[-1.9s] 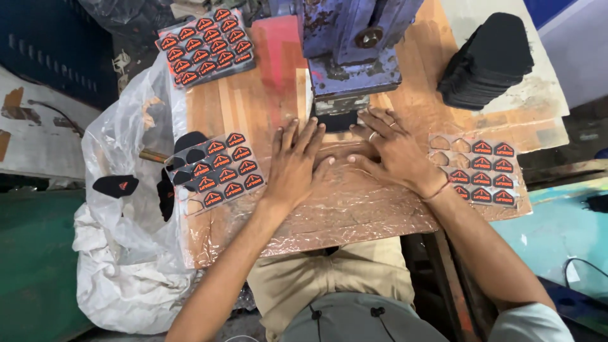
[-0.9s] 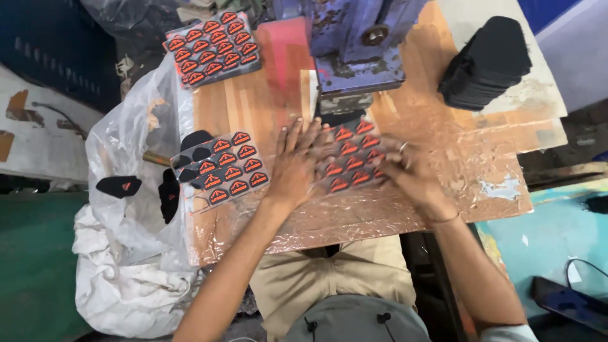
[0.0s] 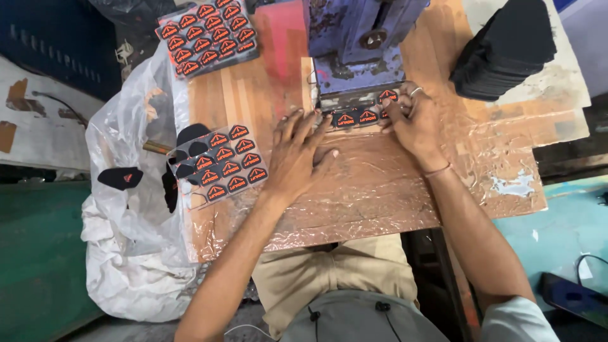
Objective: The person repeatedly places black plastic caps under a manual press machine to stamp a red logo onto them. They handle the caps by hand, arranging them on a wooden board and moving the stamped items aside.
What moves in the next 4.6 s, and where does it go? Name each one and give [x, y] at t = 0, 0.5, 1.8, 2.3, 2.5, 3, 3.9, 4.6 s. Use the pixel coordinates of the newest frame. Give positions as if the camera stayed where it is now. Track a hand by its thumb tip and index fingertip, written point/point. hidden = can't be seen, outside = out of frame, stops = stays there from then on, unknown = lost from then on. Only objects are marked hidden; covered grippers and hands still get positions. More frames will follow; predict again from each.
clear sheet of red logos: [353, 112] [354, 117] [371, 112] [371, 112] [371, 112] [366, 110] [199, 163] [196, 160]
clear sheet of red logos: [218, 165] [218, 165] [344, 218] [439, 153] [439, 155] [477, 167] stops
flat black cap piece: [194, 148] [194, 148] [330, 185] [266, 164] hidden hidden hidden hidden
flat black cap piece: [346, 119] [346, 119] [346, 119] [346, 119] [346, 119] [343, 116] [180, 174] [183, 167]
flat black cap piece: hidden hidden hidden hidden hidden hidden [370, 164] [345, 117]
left hand: [336, 154]/[327, 118] [336, 157]/[326, 120] [327, 158]/[318, 172] [282, 174]/[282, 156] [221, 153]/[203, 126] [348, 107]/[336, 68] [196, 170]/[149, 144] [338, 153]/[328, 117]
right hand: [386, 100]/[391, 96] [388, 106]/[388, 90] [368, 240]/[370, 236] [479, 147]/[484, 133] [479, 146]/[488, 131] [530, 110]/[573, 81] [407, 203]/[412, 177] [359, 150]/[362, 118]

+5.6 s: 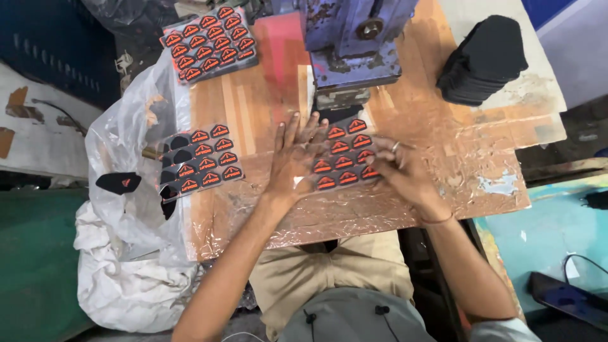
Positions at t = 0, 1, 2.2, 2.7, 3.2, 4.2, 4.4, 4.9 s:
clear sheet of red logos: [195, 161] [195, 161] [324, 182] [355, 303] [427, 164] [456, 159] stops
clear sheet of red logos: [334, 155] [346, 117] [357, 120] [357, 120] [357, 120] [273, 154] [220, 164] [206, 169]
flat black cap piece: [181, 166] [181, 166] [317, 174] [321, 179] [171, 170] hidden hidden hidden
flat black cap piece: [338, 116] [338, 116] [338, 116] [338, 116] [338, 116] [254, 154] [199, 166] [191, 175]
flat black cap piece: hidden hidden hidden hidden hidden [492, 46] [440, 69] [333, 117]
left hand: [322, 163]/[323, 125] [328, 152]/[320, 120] [305, 179]/[273, 145] [327, 153]/[310, 176] [237, 170]/[229, 146] [262, 168]/[228, 127] [217, 182]/[173, 147] [328, 146]/[313, 111]
right hand: [375, 154]/[370, 137] [378, 104]/[379, 105] [349, 173]/[343, 158] [388, 260]/[377, 256] [455, 163]/[464, 153] [509, 77]/[511, 65] [477, 131]/[470, 117] [350, 158]/[349, 119]

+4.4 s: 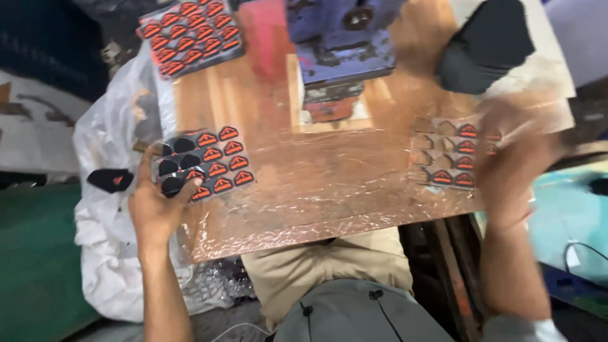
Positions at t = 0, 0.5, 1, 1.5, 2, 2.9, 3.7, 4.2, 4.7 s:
clear sheet of red logos: [454, 154] [454, 154] [454, 154] [476, 160] [330, 139] [352, 96] [352, 99] [367, 97] [367, 97]
clear sheet of red logos: [202, 164] [189, 169] [189, 169] [189, 169] [189, 169] [189, 169] [189, 169] [208, 193] [324, 173]
flat black cap piece: [181, 166] [173, 175] [173, 175] [173, 175] [173, 175] [173, 175] [173, 175] [185, 195] [317, 175]
flat black cap piece: [442, 57] [323, 110] [327, 110] [333, 111] stops
left hand: [201, 183]/[152, 146] [320, 141]/[303, 103] [323, 147]/[311, 113] [322, 147]/[311, 114] [322, 156]/[314, 112] [327, 147]/[312, 109] [322, 154]/[308, 115] [208, 203]/[185, 190] [309, 144]/[297, 148]
right hand: [477, 127]/[471, 112] [343, 154]/[341, 113] [346, 146]/[345, 112] [524, 168]/[528, 170] [372, 143]/[365, 116] [381, 83]/[381, 77] [383, 93]/[379, 75] [398, 190]/[400, 159] [347, 151]/[335, 139]

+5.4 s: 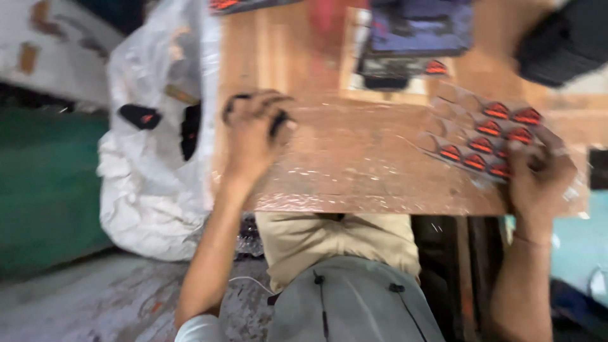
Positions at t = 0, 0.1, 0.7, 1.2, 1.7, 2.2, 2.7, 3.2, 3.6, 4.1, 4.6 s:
clear sheet of red logos: [427, 69] [427, 69] [404, 69] [279, 106] [238, 106] stops
clear sheet of red logos: [475, 133] [481, 137] [515, 146] [515, 146] [515, 146] [515, 146] [556, 157] [396, 90] [404, 69] [414, 69] [424, 64]
flat black cap piece: [257, 112] [221, 110] hidden hidden hidden hidden hidden hidden hidden hidden hidden
flat black cap piece: [386, 82] [386, 82] [379, 81] [264, 125] [228, 128] stops
flat black cap piece: hidden hidden hidden outside [379, 81] [382, 77] stops
left hand: [294, 124]/[290, 102] [280, 121]/[271, 94] [385, 77]/[359, 9] [270, 149]/[233, 81] [356, 118]/[345, 69] [371, 119]/[365, 77] [370, 118]/[371, 81] [368, 119]/[373, 80] [370, 116]/[365, 75] [372, 117]/[369, 76] [346, 116]/[342, 84]
right hand: [517, 148]/[531, 138] [523, 152]/[539, 139] [566, 125]/outside outside [385, 139]/[400, 91] [395, 116]/[402, 84] [584, 178]/[594, 179] [439, 103]/[437, 78] [437, 62]/[440, 65] [441, 57]/[440, 59] [448, 79]/[450, 62]

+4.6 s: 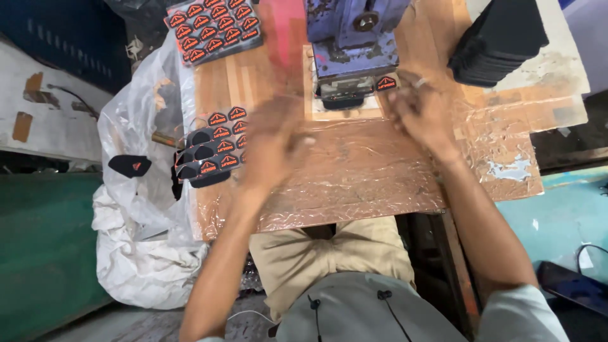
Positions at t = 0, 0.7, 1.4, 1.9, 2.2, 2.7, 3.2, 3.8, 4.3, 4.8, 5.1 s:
clear sheet of red logos: [213, 144] [312, 157] [427, 169] [422, 136] [456, 146] [456, 146] [456, 146] [456, 146] [466, 146] [469, 143] [431, 152]
clear sheet of red logos: [374, 86] [374, 86] [374, 86] [374, 86] [356, 90] [263, 123] [203, 143] stops
flat black cap piece: [206, 165] [313, 156] [326, 153] [130, 167] hidden hidden hidden hidden hidden hidden hidden
flat black cap piece: [343, 101] [343, 101] [343, 101] [343, 101] [331, 100] [252, 137] [191, 161] stops
flat black cap piece: hidden hidden hidden hidden hidden [493, 25] [352, 136] [336, 98] stops
left hand: [309, 141]/[300, 115] [296, 169]/[253, 125] [340, 160]/[333, 146] [296, 132]/[275, 104] [340, 97]/[318, 54] [263, 159]/[227, 105] [236, 162]/[183, 121] [330, 136]/[318, 100] stops
right hand: [394, 97]/[393, 82] [348, 149]/[345, 135] [434, 179]/[431, 170] [465, 142]/[462, 136] [500, 145]/[521, 134] [501, 64]/[509, 46] [356, 202]/[361, 159] [352, 130]/[352, 98] [497, 148]/[524, 141] [493, 133]/[512, 134] [469, 132]/[474, 128]

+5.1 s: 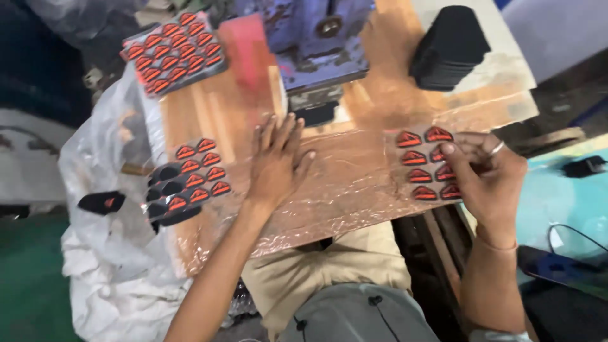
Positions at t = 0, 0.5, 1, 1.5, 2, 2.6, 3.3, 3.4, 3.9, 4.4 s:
clear sheet of red logos: [416, 165] [311, 135] [314, 135] [314, 135] [306, 133] [306, 133] [306, 133] [306, 133] [306, 133] [303, 146]
clear sheet of red logos: [186, 180] [186, 180] [186, 180] [186, 180] [186, 180] [298, 179] [389, 143] [383, 143] [435, 155] [437, 158]
flat black cap piece: [174, 201] [174, 201] [174, 201] [174, 201] [174, 201] [291, 198] [247, 182] [189, 196] hidden hidden
flat black cap piece: [314, 115] [314, 115] [314, 115] [314, 115] [314, 115] [314, 115] [314, 115] [314, 115] [314, 115] [275, 105]
left hand: [312, 156]/[298, 123] [303, 160]/[297, 124] [300, 154]/[298, 122] [300, 156]/[298, 124] [199, 159]/[163, 133] [289, 172]/[280, 166] [294, 194]/[292, 174] [240, 193]/[236, 172] [311, 122]/[283, 92] [291, 130]/[271, 91]
right hand: [449, 142]/[452, 137] [345, 122]/[344, 100] [346, 122]/[347, 99] [347, 123]/[346, 100] [378, 164]/[377, 142] [322, 174]/[323, 165] [413, 162]/[415, 153] [418, 151]/[420, 142] [466, 157]/[472, 145] [457, 78]/[464, 55]

